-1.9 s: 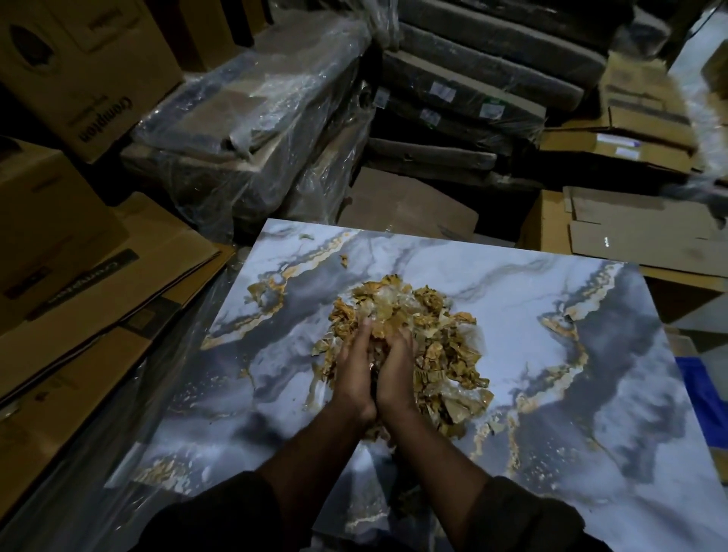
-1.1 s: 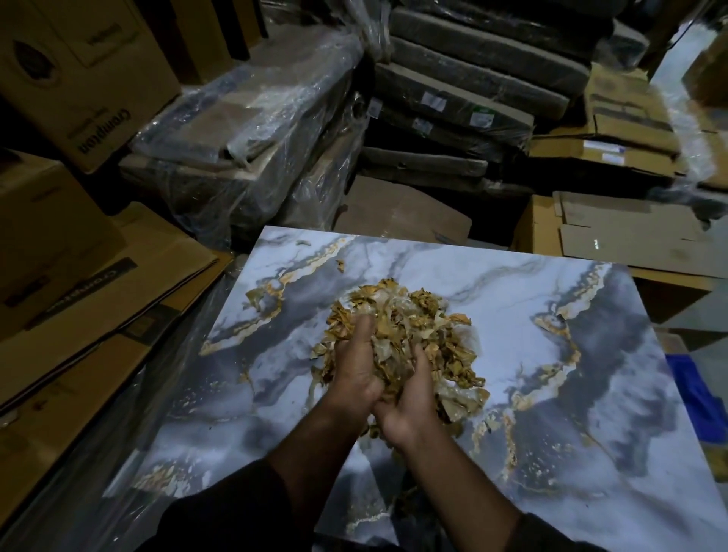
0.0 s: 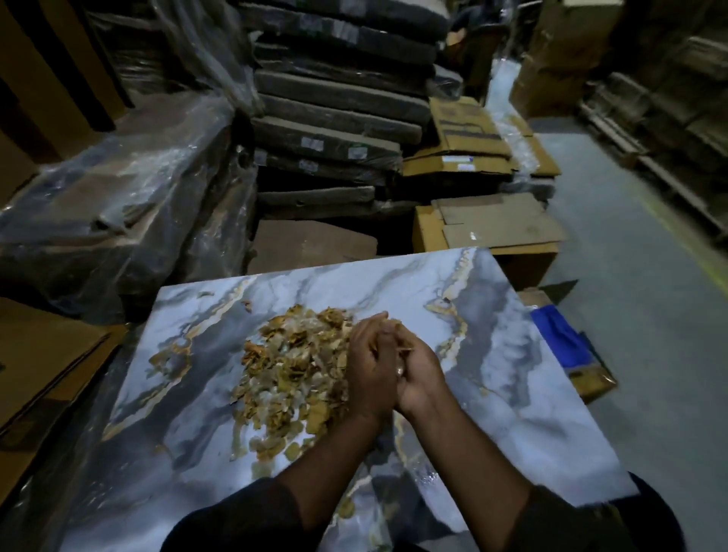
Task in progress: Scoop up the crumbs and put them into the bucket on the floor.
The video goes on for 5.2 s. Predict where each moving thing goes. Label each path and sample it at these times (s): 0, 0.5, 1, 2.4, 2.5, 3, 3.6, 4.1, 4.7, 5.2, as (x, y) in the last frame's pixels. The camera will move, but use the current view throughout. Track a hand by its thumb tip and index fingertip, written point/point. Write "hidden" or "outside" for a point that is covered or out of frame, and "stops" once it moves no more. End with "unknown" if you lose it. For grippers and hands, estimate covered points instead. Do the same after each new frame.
handful of brown scraps: (395, 359) (492, 383) (678, 489) (692, 499) hidden hidden hidden hidden hidden hidden
left hand: (385, 321)/(402, 317) (477, 346)/(497, 338) (666, 447)/(695, 469) (692, 496)/(706, 498) (713, 482)/(707, 478) (675, 401)/(675, 393) (385, 412)/(384, 404) (305, 374)/(303, 369) (287, 353)/(283, 343) (282, 331)/(281, 321)
right hand: (394, 331)/(373, 330) (504, 370)/(479, 356) unknown

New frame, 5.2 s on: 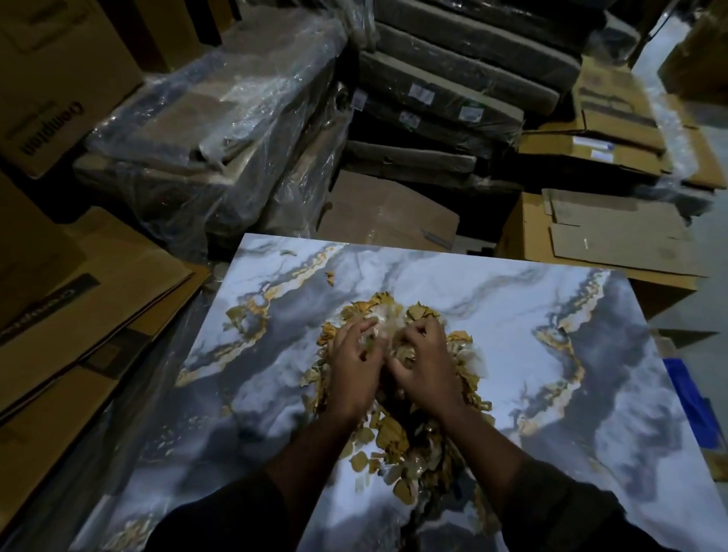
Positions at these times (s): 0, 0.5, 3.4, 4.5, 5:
handful of brown scraps: (387, 351) (374, 352) outside outside outside
left hand: (379, 333)/(379, 320) (374, 333)/(382, 332) outside outside outside
right hand: (393, 358)/(398, 346) (372, 335)/(367, 329) outside outside outside

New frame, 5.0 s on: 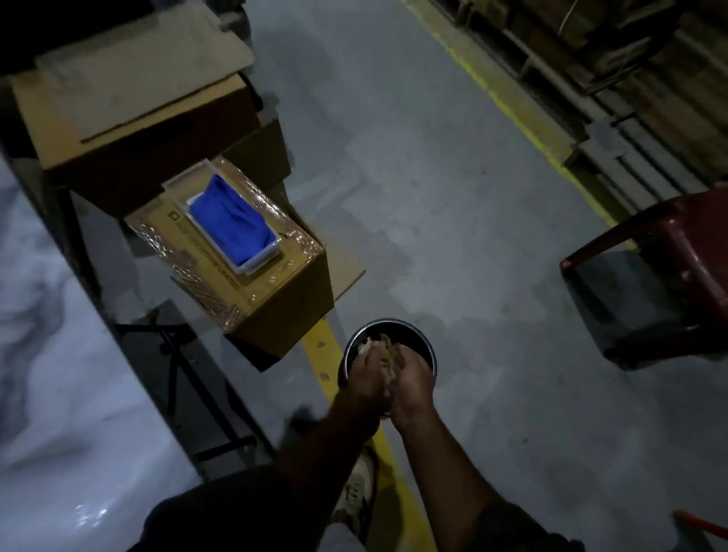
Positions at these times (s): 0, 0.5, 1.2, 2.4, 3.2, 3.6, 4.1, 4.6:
left hand: (374, 350)/(391, 354) (154, 351)/(190, 346) outside outside outside outside outside outside
right hand: (395, 351)/(388, 348) (162, 366)/(154, 371) outside outside outside outside outside outside

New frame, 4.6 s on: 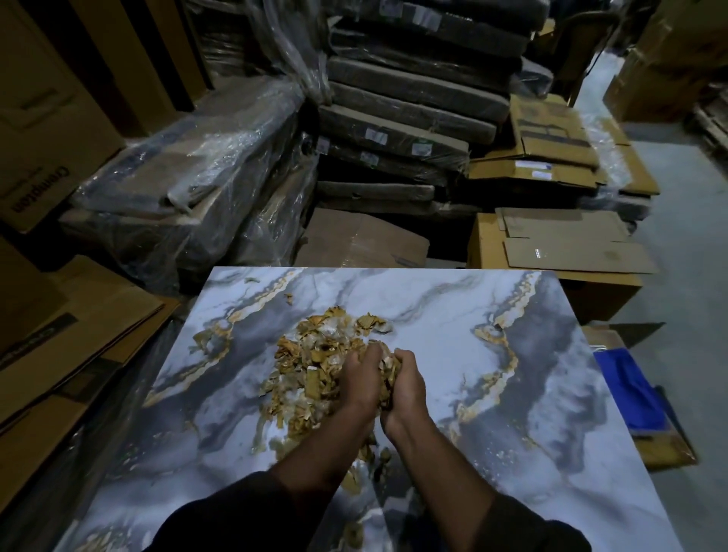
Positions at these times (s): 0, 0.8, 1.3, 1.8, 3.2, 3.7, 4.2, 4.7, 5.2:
handful of brown scraps: (386, 370) (411, 383) (466, 466) (602, 543) outside hidden hidden hidden hidden
left hand: (380, 345)/(386, 356) (403, 366)/(418, 362) (453, 448)/(476, 436) (594, 503)/(621, 509) outside outside outside (432, 447)/(434, 446) (285, 451)/(271, 439)
right hand: (389, 356)/(376, 363) (426, 367)/(404, 371) (482, 447)/(460, 440) (610, 525)/(575, 498) outside outside outside (446, 453)/(438, 451) (332, 499)/(363, 453)

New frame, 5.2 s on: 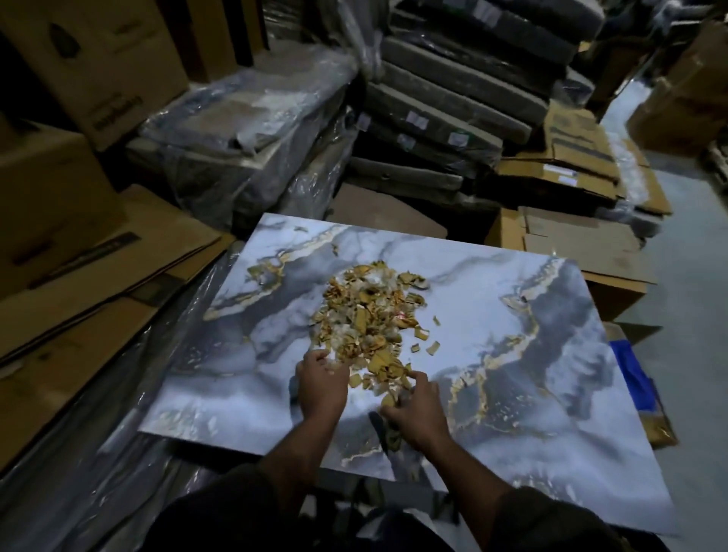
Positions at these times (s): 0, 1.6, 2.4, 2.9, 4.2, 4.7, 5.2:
pile of brown and translucent scraps: (366, 321) (367, 309) (367, 297) stops
handful of brown scraps: hidden hidden (367, 308) (351, 311) (376, 307) (416, 304) (481, 349)
left hand: (343, 363)/(329, 353) (326, 344)/(334, 343) (373, 284)/(388, 293) (351, 298)/(357, 300) (367, 291)/(368, 294) (409, 289)/(417, 287) (490, 327)/(502, 323)
right hand: (378, 409)/(405, 379) (350, 350)/(356, 331) (374, 288)/(367, 291) (358, 297)/(345, 285) (380, 291)/(371, 291) (434, 289)/(416, 288) (508, 333)/(462, 331)

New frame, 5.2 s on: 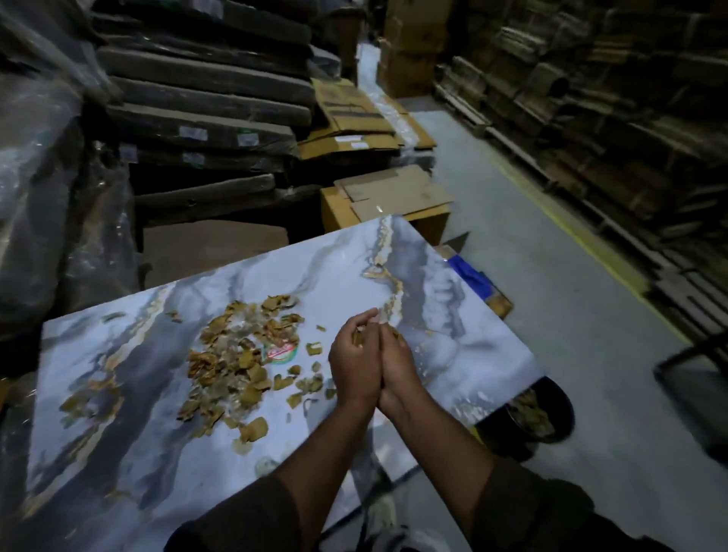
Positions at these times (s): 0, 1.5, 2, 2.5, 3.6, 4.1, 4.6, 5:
pile of brown and translucent scraps: (239, 364) (239, 364) (239, 364) (239, 364) (239, 364) (246, 344) (236, 339) (243, 344)
handful of brown scraps: (370, 341) (559, 386) (565, 372) hidden hidden hidden hidden hidden
left hand: (367, 319)/(374, 309) (552, 374)/(551, 382) (566, 371)/(565, 374) (581, 319)/(580, 317) (268, 387)/(266, 384) (239, 382)/(204, 373) (235, 378)/(226, 369) (208, 388)/(209, 382)
right hand: (383, 316)/(346, 335) (571, 379)/(551, 380) (572, 368)/(563, 371) (583, 320)/(574, 322) (304, 388)/(311, 368) (302, 391)/(297, 365) (240, 400)/(226, 354) (243, 400)/(242, 387)

